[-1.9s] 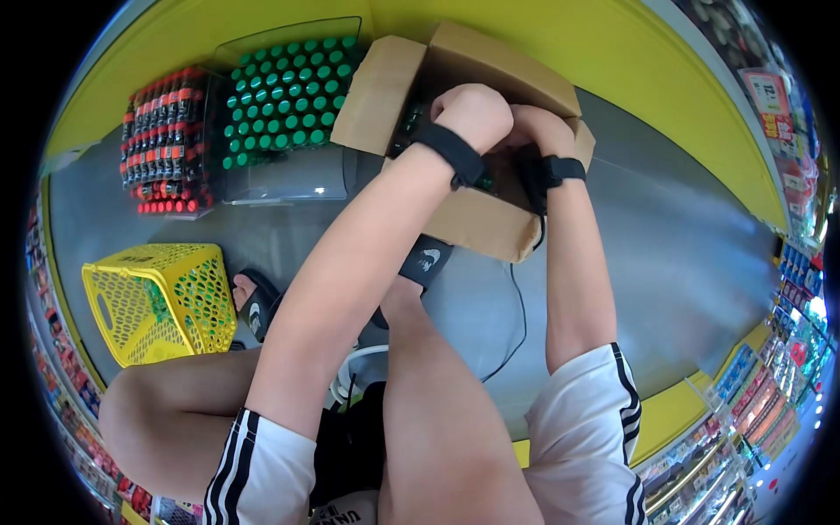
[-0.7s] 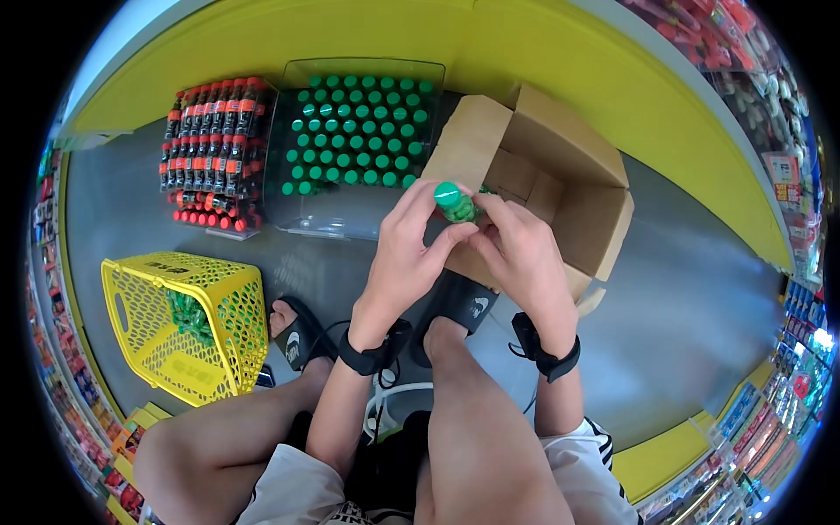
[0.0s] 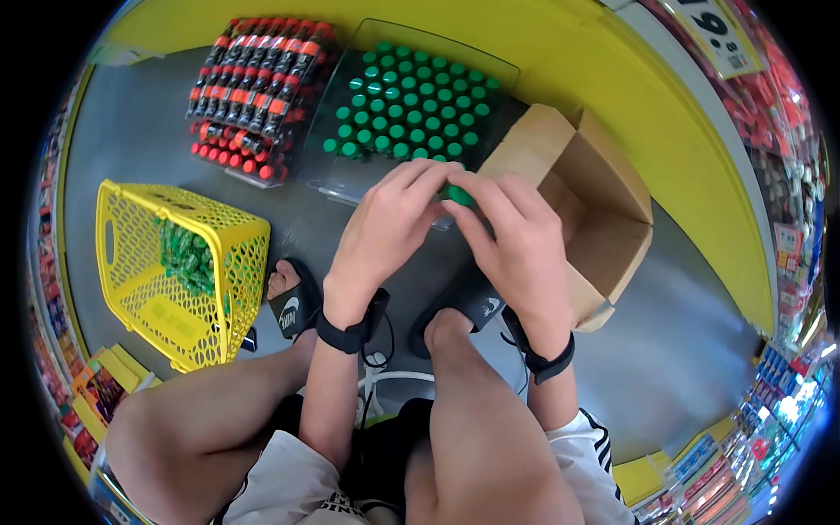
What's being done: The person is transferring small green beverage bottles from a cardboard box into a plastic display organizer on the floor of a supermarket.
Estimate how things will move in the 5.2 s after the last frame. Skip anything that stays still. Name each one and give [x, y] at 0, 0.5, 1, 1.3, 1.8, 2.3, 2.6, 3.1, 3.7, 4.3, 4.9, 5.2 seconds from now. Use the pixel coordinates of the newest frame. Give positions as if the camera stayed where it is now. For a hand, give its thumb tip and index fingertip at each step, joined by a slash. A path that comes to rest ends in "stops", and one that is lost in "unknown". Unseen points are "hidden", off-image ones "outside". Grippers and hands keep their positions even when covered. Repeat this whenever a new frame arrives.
small green bottle: [454, 193] [372, 169] [372, 164] [367, 159] stops
left hand: [436, 198]/[450, 164] [371, 191]/[360, 183] [374, 188]/[368, 191] [374, 190]/[369, 188] [377, 191]/[370, 180] [375, 192]/[370, 179] [378, 187]/[377, 181] [490, 192]/[480, 188] [567, 217]/[565, 215] [561, 212]/[557, 200] [551, 210]/[548, 204] [545, 214]/[545, 216]
right hand: [451, 203]/[453, 172] [371, 171]/[374, 155] [373, 165]/[373, 149] [369, 163]/[372, 146] [370, 160]/[372, 148] [372, 161]/[372, 147] [388, 172]/[386, 160] [507, 198]/[513, 191] [584, 231]/[589, 220] [568, 226]/[566, 210] [556, 246]/[555, 233] [557, 245]/[556, 234]

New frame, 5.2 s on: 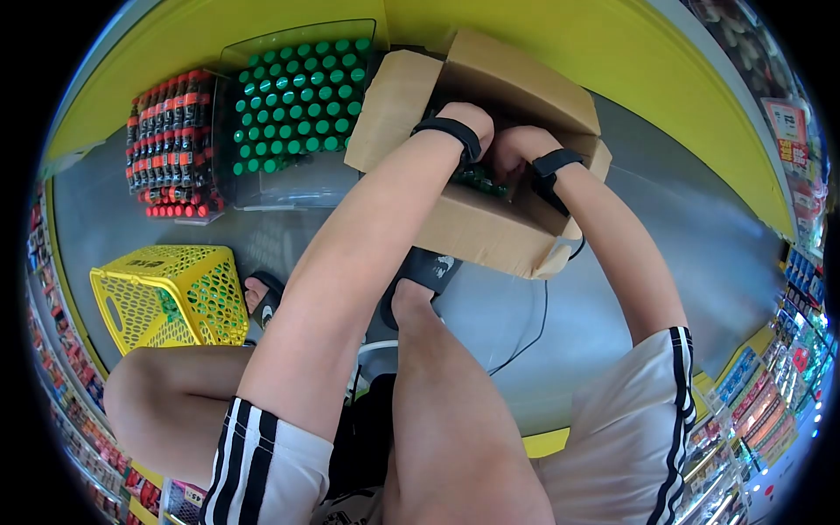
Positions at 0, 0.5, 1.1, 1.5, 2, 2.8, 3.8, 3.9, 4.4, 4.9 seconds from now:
small green bottle: hidden hidden hidden [470, 161] [372, 178] [389, 206] [285, 175] [285, 172] stops
left hand: [461, 155]/[463, 157] [449, 169]/[457, 156] [456, 155]/[460, 150] [405, 180]/[407, 166] [337, 199]/[331, 173] [349, 212]/[350, 191] [288, 191]/[279, 176] [290, 192]/[281, 183] [297, 192]/[292, 187] [300, 193]/[294, 183]
right hand: [500, 182]/[499, 170] [503, 176]/[499, 173] [511, 168]/[494, 149] [485, 169]/[474, 149] [396, 188]/[392, 163] [407, 222]/[405, 195] [285, 179]/[282, 164] [285, 176]/[283, 162] stops

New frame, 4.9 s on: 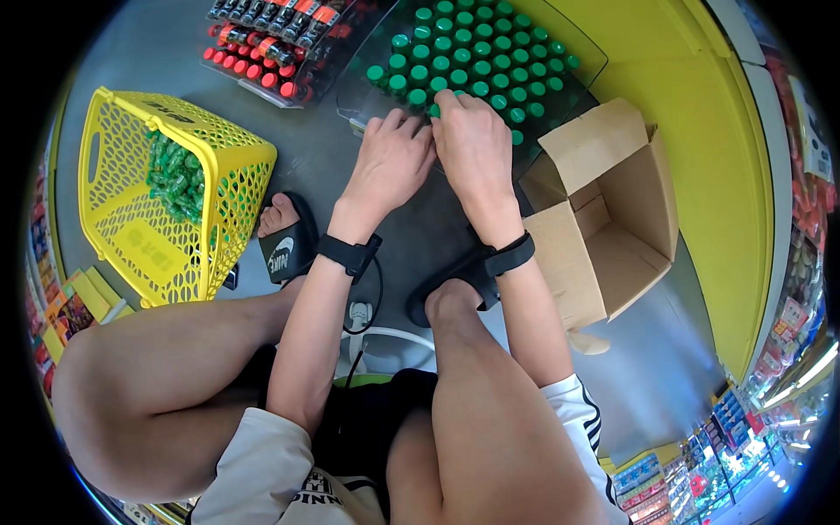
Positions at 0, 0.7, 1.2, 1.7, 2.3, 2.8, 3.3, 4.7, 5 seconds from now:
open cardboard box: [601, 217] [601, 217] [601, 217] [601, 217] [601, 217] [618, 228] [633, 250] [605, 229] [613, 231]
left hand: [429, 146]/[425, 131] [433, 145]/[426, 133] [434, 145]/[425, 136] [426, 156]/[427, 147] [562, 202]/[590, 191] [595, 237]/[600, 214] [626, 226]/[647, 189] [643, 217]/[647, 216] [624, 206]/[618, 199]
right hand: [440, 118]/[447, 105] [439, 115]/[444, 99] [439, 113]/[445, 98] [431, 137]/[435, 132] [612, 215]/[615, 213] [608, 265]/[603, 283] [609, 259]/[607, 257] [617, 216]/[617, 209] [631, 206]/[628, 197]

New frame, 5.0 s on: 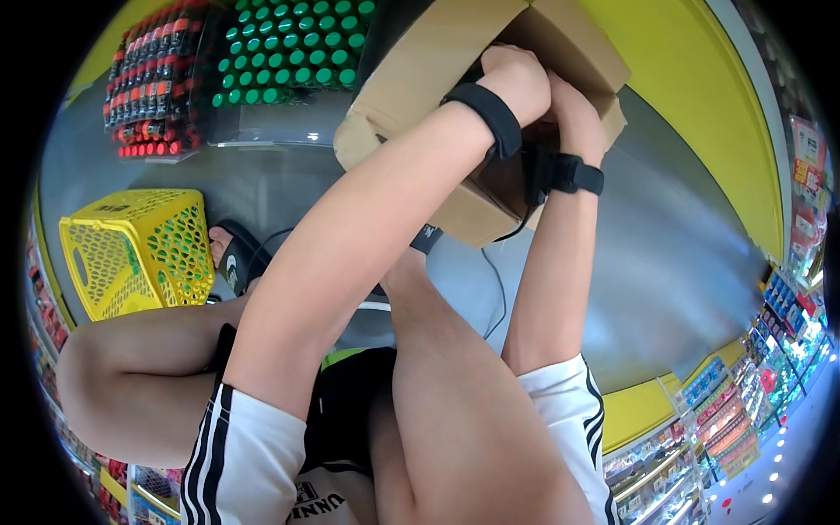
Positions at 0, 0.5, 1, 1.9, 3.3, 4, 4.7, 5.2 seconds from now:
small green bottle: hidden hidden hidden hidden [373, 81] [328, 95] [318, 95] [321, 90]
left hand: [515, 80]/[510, 77] [509, 78]/[513, 67] [508, 84]/[517, 66] [514, 94]/[511, 81] [305, 110]/[302, 78] [284, 126]/[279, 111] [301, 127]/[287, 131] [299, 125]/[291, 126]
right hand: [538, 80]/[537, 74] [520, 95]/[518, 91] [519, 102]/[517, 100] [531, 77]/[523, 85] [336, 87]/[340, 59] [283, 108]/[290, 95] [285, 105]/[285, 89] [285, 99]/[286, 83]

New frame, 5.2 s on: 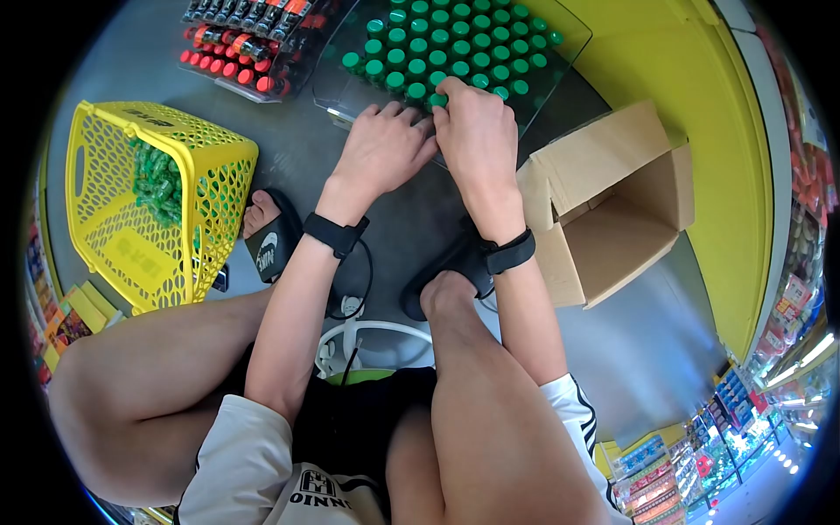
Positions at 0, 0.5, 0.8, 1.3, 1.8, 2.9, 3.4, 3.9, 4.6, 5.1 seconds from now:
left hand: [428, 135]/[414, 129] [435, 136]/[417, 131] [436, 135]/[417, 129] [428, 142]/[422, 130] [470, 130]/[519, 114] [566, 231]/[555, 219] [310, 288]/[312, 274] [304, 288]/[307, 277] [480, 231]/[477, 226] [598, 231]/[597, 220]
right hand: [440, 107]/[447, 90] [441, 107]/[449, 88] [441, 107]/[449, 89] [425, 101]/[432, 93] [561, 121]/[566, 111] [624, 194]/[611, 177] [610, 199]/[604, 193] [598, 190]/[595, 187] [601, 206]/[608, 205] [612, 206]/[606, 198]

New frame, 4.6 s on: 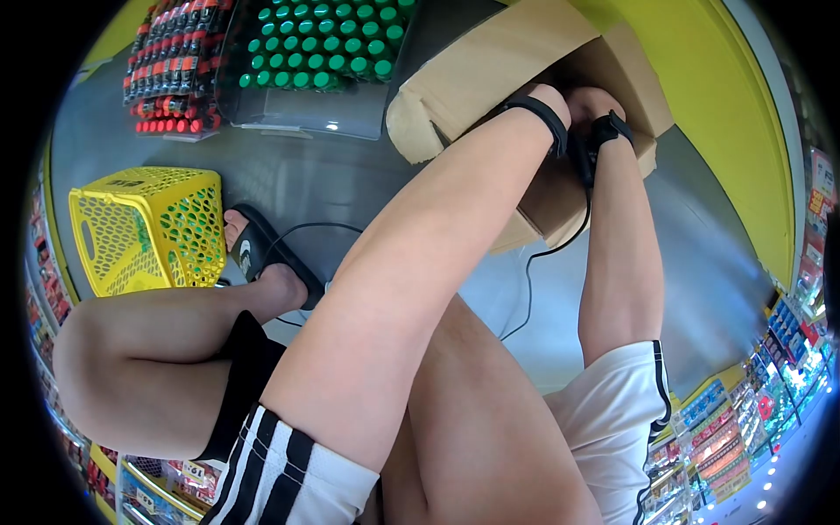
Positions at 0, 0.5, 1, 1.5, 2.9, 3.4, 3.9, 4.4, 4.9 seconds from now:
small green bottle: hidden hidden hidden [520, 126] [349, 93] [336, 93] [340, 88] stops
left hand: [421, 186]/[422, 182] [544, 147]/[544, 137] [512, 142]/[531, 121] [457, 139]/[501, 102] [359, 117]/[350, 70] [335, 123]/[324, 95] [348, 119]/[334, 109] [348, 120]/[343, 112] [351, 117]/[344, 112]
right hand: [560, 125]/[571, 122] [571, 120]/[565, 116] [573, 136]/[550, 114] [533, 152]/[526, 118] [348, 81]/[354, 64] [330, 92]/[342, 83] [340, 87]/[346, 75] stops

